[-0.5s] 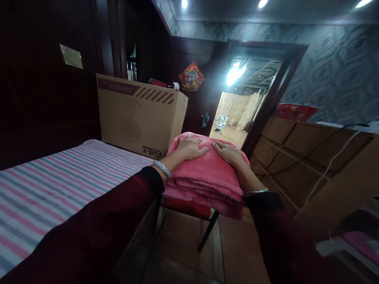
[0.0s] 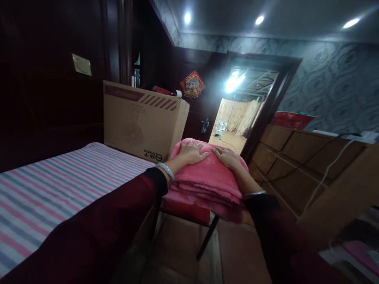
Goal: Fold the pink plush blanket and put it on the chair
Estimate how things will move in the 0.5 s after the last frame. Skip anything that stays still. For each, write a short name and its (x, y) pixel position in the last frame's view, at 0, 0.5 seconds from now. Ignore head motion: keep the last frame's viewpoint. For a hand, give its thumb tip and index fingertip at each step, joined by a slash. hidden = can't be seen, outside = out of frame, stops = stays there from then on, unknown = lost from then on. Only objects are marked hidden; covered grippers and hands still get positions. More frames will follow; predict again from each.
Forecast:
left hand: (209, 153)/(203, 146) (212, 144)/(204, 137)
right hand: (213, 149)/(213, 147) (216, 140)/(217, 142)

